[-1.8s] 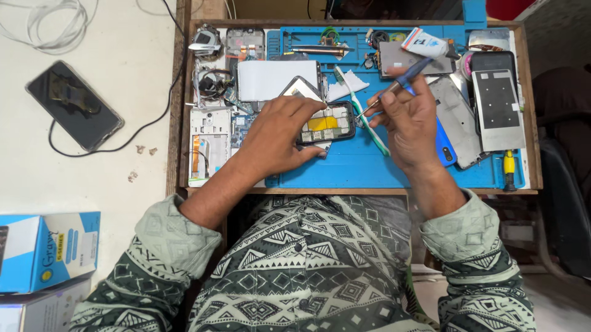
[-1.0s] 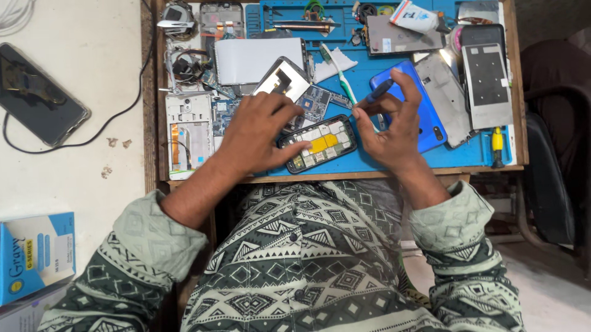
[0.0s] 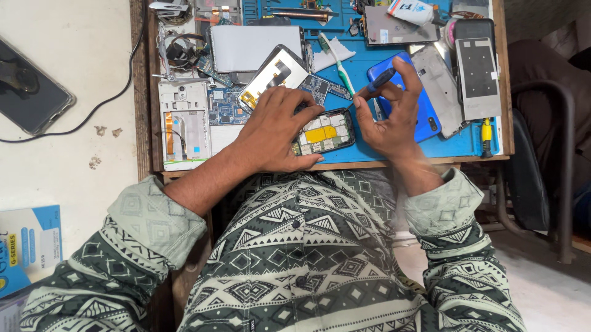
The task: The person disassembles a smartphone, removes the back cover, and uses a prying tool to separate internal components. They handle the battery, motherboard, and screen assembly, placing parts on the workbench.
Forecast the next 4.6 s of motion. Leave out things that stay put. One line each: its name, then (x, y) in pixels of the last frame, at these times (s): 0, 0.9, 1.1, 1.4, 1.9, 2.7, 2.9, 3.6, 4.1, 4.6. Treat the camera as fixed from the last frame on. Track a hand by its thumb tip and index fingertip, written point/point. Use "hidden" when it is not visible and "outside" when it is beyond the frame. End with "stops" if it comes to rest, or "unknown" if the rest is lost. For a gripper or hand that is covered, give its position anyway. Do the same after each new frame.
dark blue-handled precision screwdriver: (376, 84) (371, 87) (373, 84) (373, 83) (368, 89) (368, 94) (364, 92) (361, 91) (359, 93) (363, 87)
left hand: (318, 159)/(319, 109) (318, 159)/(317, 108) (318, 159)/(317, 109) (317, 159)/(317, 109) (317, 159)/(317, 108) (305, 122)/(308, 92) (313, 133)/(320, 104) (328, 169)/(334, 128) stops
right hand: (358, 98)/(397, 63) (357, 101)/(389, 64) (358, 97)/(392, 59) (359, 97)/(397, 60) (352, 103)/(386, 68) (354, 106)/(386, 75) (349, 102)/(381, 67) (351, 99)/(372, 70) (342, 105)/(367, 71) (352, 95)/(373, 66)

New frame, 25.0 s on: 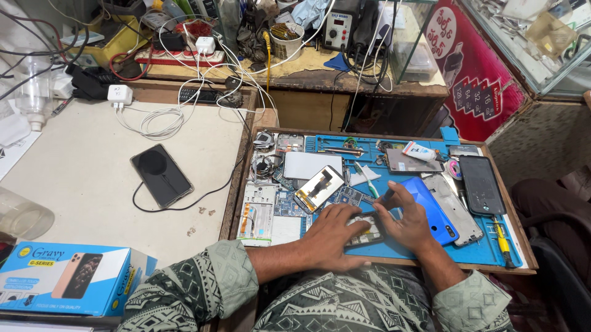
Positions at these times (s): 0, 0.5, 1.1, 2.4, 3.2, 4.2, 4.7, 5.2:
left hand: (365, 265)/(366, 226) (361, 259)/(365, 232) (359, 260)/(367, 233) (361, 264)/(368, 236) (365, 269)/(373, 240) (361, 263)/(370, 235) stops

